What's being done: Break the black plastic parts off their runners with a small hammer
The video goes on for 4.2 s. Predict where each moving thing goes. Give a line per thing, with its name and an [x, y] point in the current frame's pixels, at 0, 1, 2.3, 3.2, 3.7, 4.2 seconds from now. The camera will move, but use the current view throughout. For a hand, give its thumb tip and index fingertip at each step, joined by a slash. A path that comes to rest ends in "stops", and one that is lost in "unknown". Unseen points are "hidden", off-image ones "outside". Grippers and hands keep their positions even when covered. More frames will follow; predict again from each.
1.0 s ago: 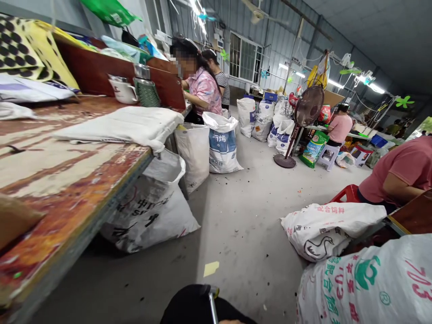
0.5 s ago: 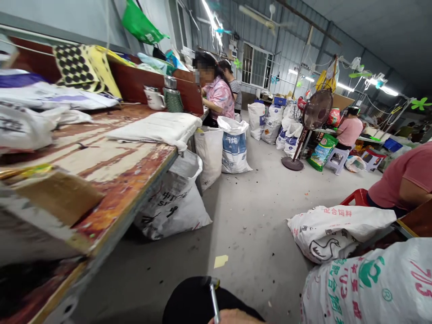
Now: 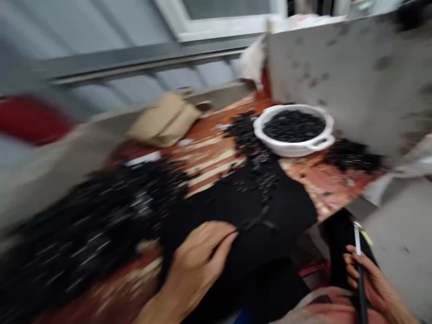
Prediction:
small hammer with yellow tip: [358, 250] [331, 233] [330, 211] hidden hidden [291, 193]
black plastic scissor linkage: [257, 221] [256, 219] [276, 256] hidden hidden [276, 223]
left hand: [231, 236]/[235, 234] [236, 235]/[249, 225] [259, 268]/[261, 264] [234, 192]/[241, 190] [222, 202]/[229, 201] [249, 184]/[258, 183]
right hand: [351, 252]/[343, 249] [328, 232]/[323, 232] [326, 246]/[319, 218] unknown

